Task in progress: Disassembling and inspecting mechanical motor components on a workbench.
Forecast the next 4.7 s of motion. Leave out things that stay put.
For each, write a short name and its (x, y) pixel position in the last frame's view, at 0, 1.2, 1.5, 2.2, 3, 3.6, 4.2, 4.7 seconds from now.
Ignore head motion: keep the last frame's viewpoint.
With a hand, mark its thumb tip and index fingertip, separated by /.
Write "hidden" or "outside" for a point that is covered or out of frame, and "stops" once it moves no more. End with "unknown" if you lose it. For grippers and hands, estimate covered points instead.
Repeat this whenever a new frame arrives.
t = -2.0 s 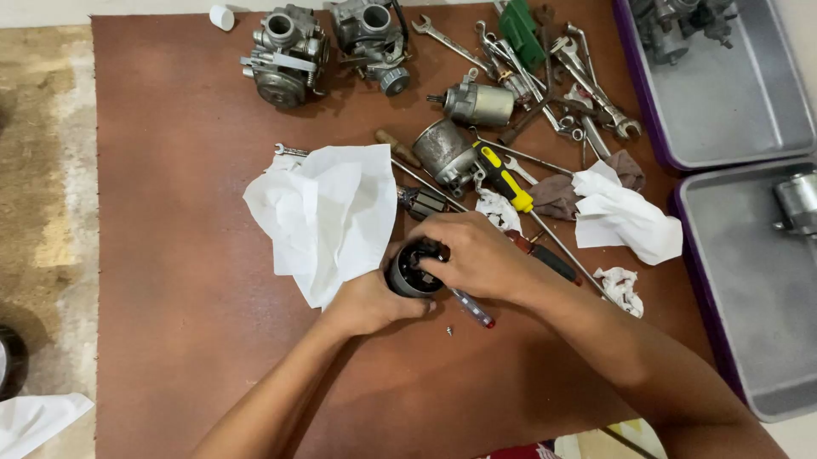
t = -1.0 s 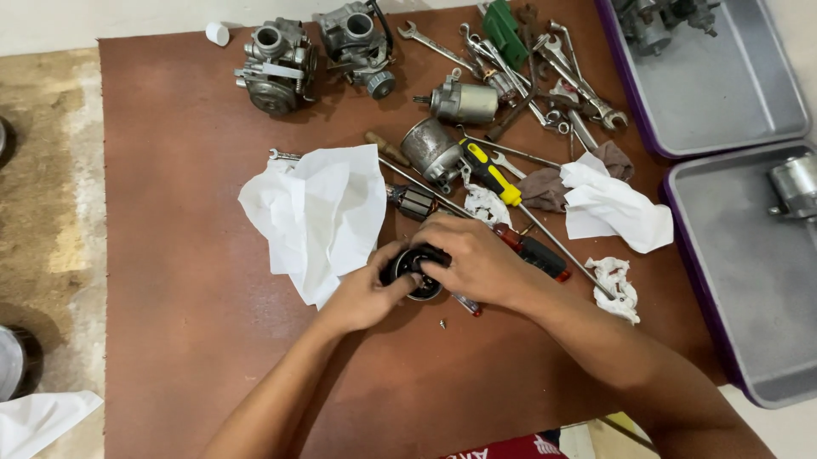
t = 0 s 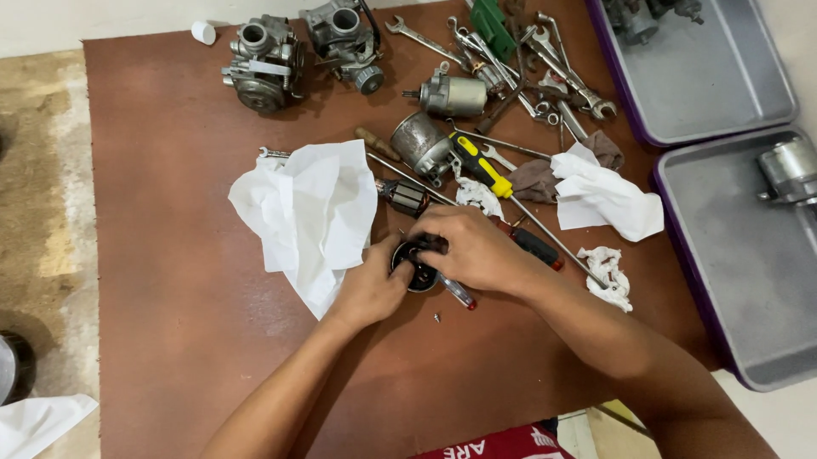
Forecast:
black brush holder plate: (421, 250) (421, 252) (423, 258) (422, 262) (416, 265) (420, 264) (425, 264) (430, 265)
left hand: (417, 265)/(406, 237) (419, 265)/(409, 239) (422, 264)/(410, 238) (423, 271)/(410, 243) (423, 276)/(405, 240) (414, 274)/(410, 246) (416, 286)/(419, 243) (414, 298)/(410, 242)
right hand: (424, 256)/(410, 235) (424, 261)/(406, 238) (425, 261)/(411, 250) (432, 271)/(413, 253) (433, 271)/(412, 256) (434, 268)/(417, 261) (435, 271)/(421, 263) (439, 267)/(428, 258)

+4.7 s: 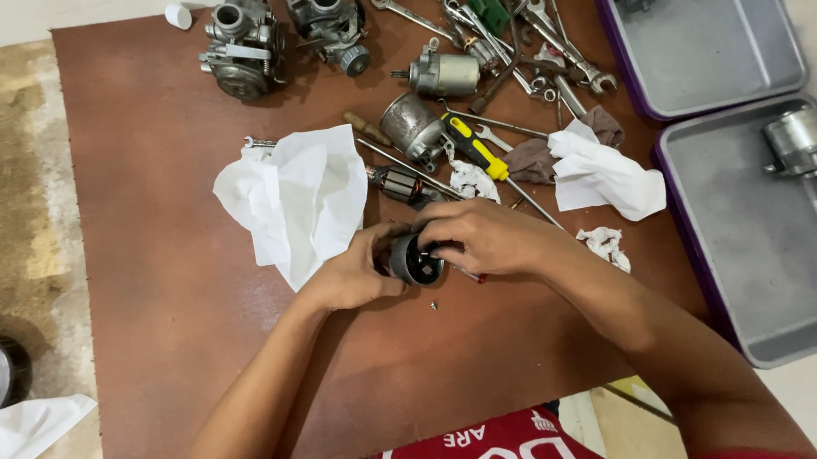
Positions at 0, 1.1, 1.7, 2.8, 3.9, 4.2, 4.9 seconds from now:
black brush holder plate: (428, 252) (435, 244) (437, 239) (441, 236) (443, 237) (441, 238) (447, 232)
left hand: (412, 286)/(408, 229) (411, 278)/(390, 232) (411, 278)/(390, 229) (404, 272)/(389, 230) (395, 283)/(391, 237) stops
right hand: (437, 254)/(425, 245) (435, 248)/(427, 238) (432, 244)/(427, 237) (438, 243)/(429, 234) (436, 246)/(429, 233) (433, 250)/(425, 229) (442, 226)/(433, 217)

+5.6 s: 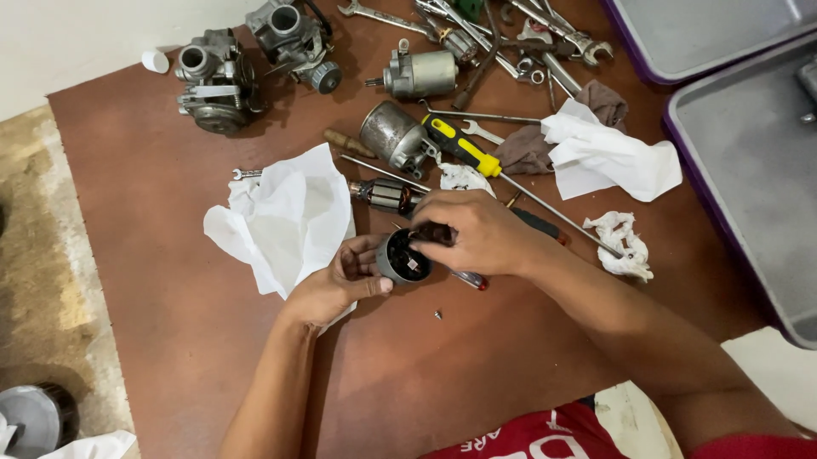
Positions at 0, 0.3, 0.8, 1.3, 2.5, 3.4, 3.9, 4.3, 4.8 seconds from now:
black brush holder plate: (429, 237) (423, 241) (419, 243) (419, 243) (422, 237) (424, 239) (419, 234) (417, 243) (413, 252)
right hand: (421, 245)/(417, 229) (413, 255)/(417, 226) (411, 251)/(416, 230) (412, 246)/(413, 231) (409, 240)/(410, 224) (407, 243)/(411, 227) (412, 243)/(405, 222) (410, 251)/(401, 225) (418, 245)/(403, 231)

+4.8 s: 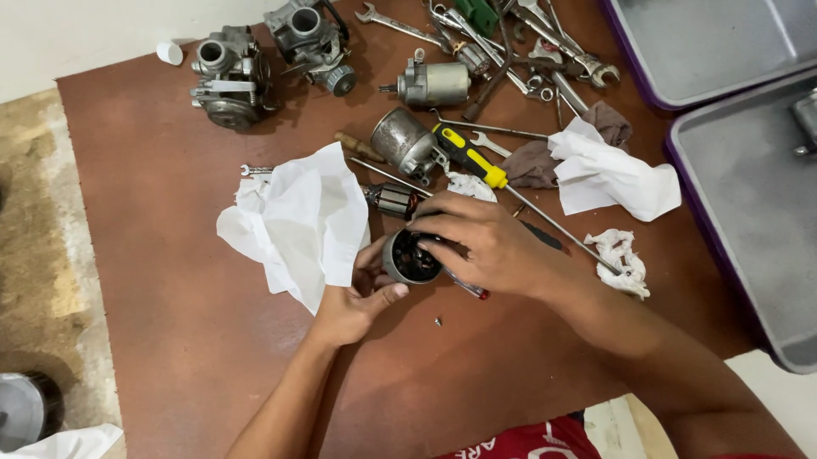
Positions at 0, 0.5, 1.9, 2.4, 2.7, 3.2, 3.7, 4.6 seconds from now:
black brush holder plate: (423, 250) (422, 250) (423, 256) (418, 254) (415, 254) (410, 253) (404, 249) (405, 247)
left hand: (405, 293)/(392, 235) (409, 289)/(386, 229) (407, 296)/(391, 238) (402, 290)/(389, 225) (395, 293)/(390, 237) (399, 287)/(388, 223) (391, 280)/(378, 221) (400, 281)/(386, 220)
right hand: (428, 243)/(414, 228) (445, 248)/(424, 243) (441, 253)/(417, 240) (430, 256)/(410, 240) (429, 255)/(409, 239) (429, 254)/(416, 246) (420, 248)/(414, 243) (424, 247)/(418, 238)

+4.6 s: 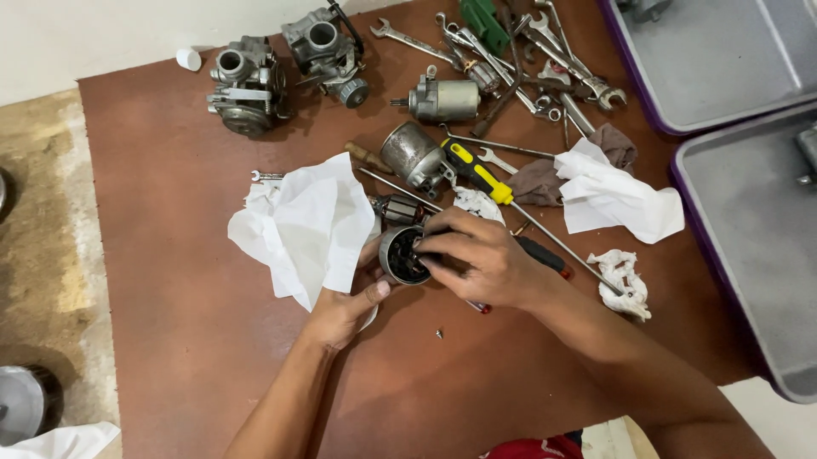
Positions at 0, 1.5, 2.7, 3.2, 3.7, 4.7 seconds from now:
round metal motor end housing: (405, 256) (406, 256) (398, 272) (403, 280) (408, 285) (419, 270)
black brush holder plate: (410, 256) (415, 258) (403, 279) (405, 288) (408, 291) (422, 275)
left hand: (402, 290)/(391, 230) (405, 281)/(391, 235) (371, 254)/(387, 241) (379, 253)/(397, 241) (391, 248)/(392, 246) (416, 281)/(409, 248)
right hand: (428, 256)/(422, 247) (428, 261)/(423, 253) (427, 297)/(419, 265) (424, 310)/(418, 278) (421, 318)/(409, 281) (433, 291)/(427, 272)

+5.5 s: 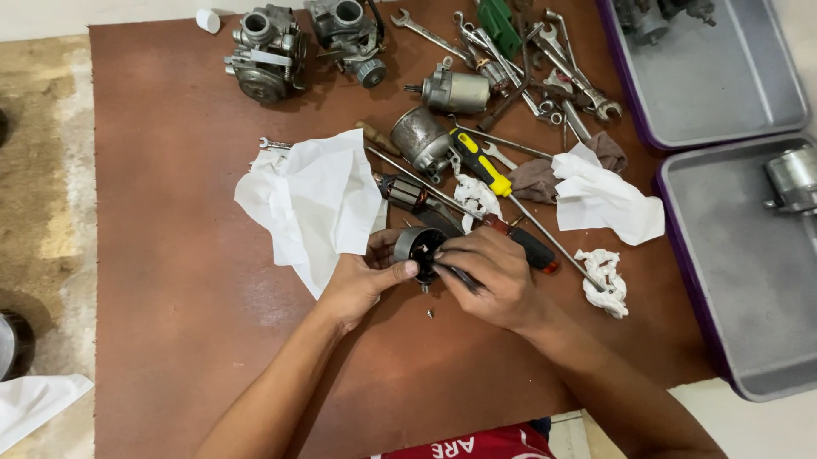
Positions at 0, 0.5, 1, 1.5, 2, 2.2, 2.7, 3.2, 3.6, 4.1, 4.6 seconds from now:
left hand: (422, 266)/(410, 237) (421, 259)/(409, 239) (417, 257)/(406, 242) (419, 263)/(409, 246) (419, 267)/(409, 247) (416, 263)/(410, 248) (405, 243)/(409, 244) (422, 267)/(425, 244) (417, 260)/(419, 228) (425, 259)/(423, 241) (426, 258)/(421, 242)
right hand: (438, 265)/(439, 262) (440, 253)/(437, 253) (443, 266)/(439, 259) (446, 274)/(437, 260) (445, 279)/(437, 265) (435, 299)/(435, 271) (430, 290)/(429, 261) (431, 281)/(431, 259) stops

